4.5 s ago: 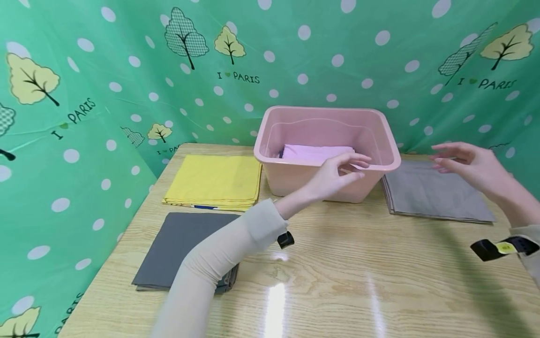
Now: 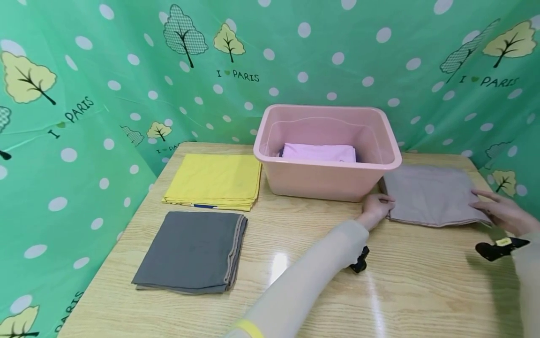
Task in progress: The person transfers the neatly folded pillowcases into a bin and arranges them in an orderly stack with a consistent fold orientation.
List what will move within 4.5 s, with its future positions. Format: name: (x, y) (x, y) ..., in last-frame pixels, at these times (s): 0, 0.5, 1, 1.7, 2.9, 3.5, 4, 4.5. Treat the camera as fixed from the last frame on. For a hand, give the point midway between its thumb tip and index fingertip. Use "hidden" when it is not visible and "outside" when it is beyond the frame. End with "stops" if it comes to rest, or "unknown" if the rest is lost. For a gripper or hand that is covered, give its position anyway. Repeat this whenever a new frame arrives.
light gray folded pillowcase: (433, 195) (436, 202) (439, 208) (447, 215) (441, 230) (421, 231) (395, 230) (373, 225)
left hand: (394, 205) (395, 206) (398, 207) (402, 215) (392, 234) (370, 235) (343, 232) (319, 224)

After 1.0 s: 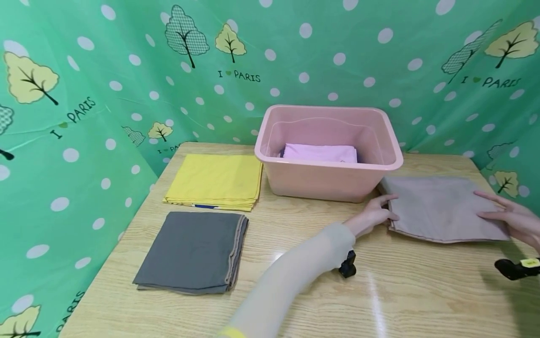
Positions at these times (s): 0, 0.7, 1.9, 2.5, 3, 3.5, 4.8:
light gray folded pillowcase: (440, 208) (448, 216) (443, 231) (422, 232) (396, 231) (375, 225) (354, 201)
left hand: (400, 207) (403, 215) (393, 235) (371, 236) (344, 232) (321, 225) (289, 203)
right hand: (476, 198) (485, 204) (484, 214) (465, 218) (444, 217) (424, 216) (411, 197)

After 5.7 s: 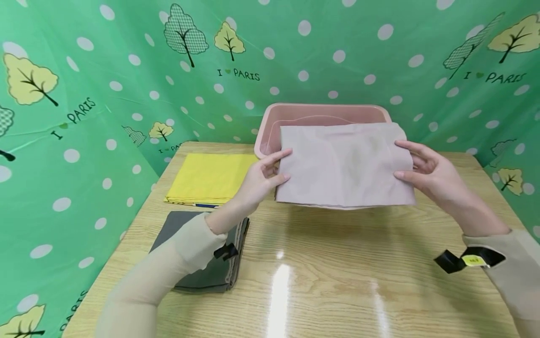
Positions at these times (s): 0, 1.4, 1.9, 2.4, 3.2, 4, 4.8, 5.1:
light gray folded pillowcase: (344, 165) (341, 132) (337, 127) (333, 127) (331, 131) (318, 149) stops
left hand: (288, 162) (291, 125) (287, 119) (285, 118) (286, 122) (268, 131) (251, 156) (240, 167)
right hand: (397, 157) (386, 121) (376, 115) (370, 113) (367, 116) (366, 133) (333, 163) (319, 174)

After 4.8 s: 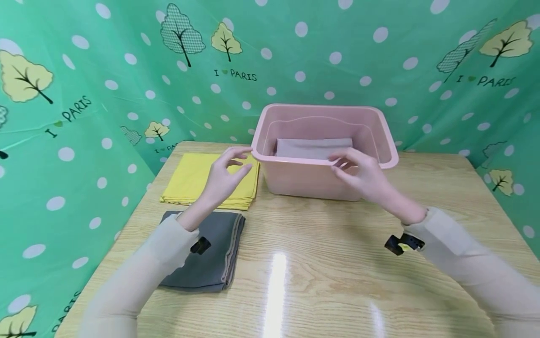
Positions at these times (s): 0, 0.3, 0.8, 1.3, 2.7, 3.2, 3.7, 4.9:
dark gray folded pillowcase: (201, 255) (201, 255) (201, 255) (201, 255) (201, 255) (201, 255) (191, 249) (196, 254)
left hand: (248, 156) (237, 167) (221, 184) (200, 194) (155, 220) (154, 228) (155, 231) (159, 235)
right hand: (330, 164) (316, 175) (294, 190) (274, 202) (244, 223) (240, 226) (235, 225) (227, 234)

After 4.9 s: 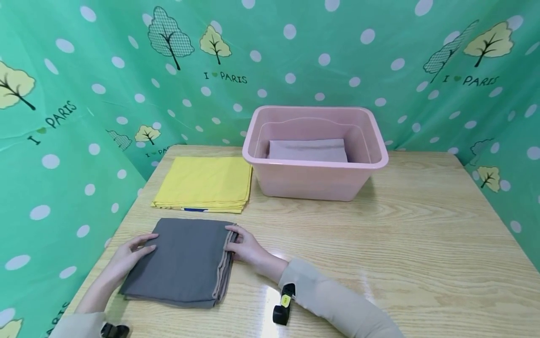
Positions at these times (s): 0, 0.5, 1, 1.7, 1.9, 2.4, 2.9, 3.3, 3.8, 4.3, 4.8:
dark gray folded pillowcase: (181, 261) (182, 263) (187, 263) (205, 254) (212, 253) (229, 247) (247, 245) (259, 242) (273, 239) (285, 237) (296, 232)
left hand: (150, 240) (151, 244) (153, 244) (169, 238) (175, 236) (192, 232) (207, 227) (219, 224) (232, 221) (241, 216) (247, 208)
right hand: (219, 238) (220, 242) (224, 237) (242, 226) (249, 224) (266, 218) (283, 215) (295, 212) (309, 210) (323, 204) (336, 198)

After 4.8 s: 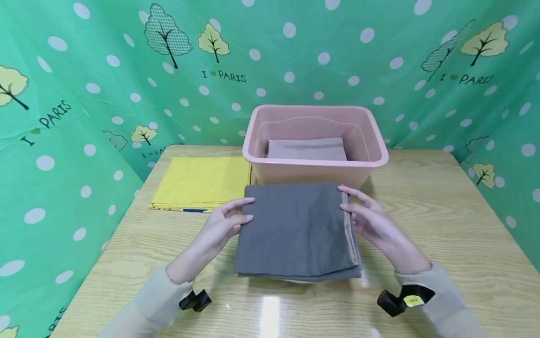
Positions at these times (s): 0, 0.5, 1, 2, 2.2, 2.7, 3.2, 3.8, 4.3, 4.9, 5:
dark gray folded pillowcase: (298, 231) (306, 225) (314, 211) (319, 176) (319, 169) (319, 157) (317, 147) (316, 135) stops
left hand: (249, 208) (253, 201) (259, 185) (267, 149) (268, 143) (271, 133) (272, 122) (272, 112) stops
right hand: (338, 197) (350, 189) (362, 174) (362, 140) (361, 134) (359, 125) (356, 118) (352, 109) stops

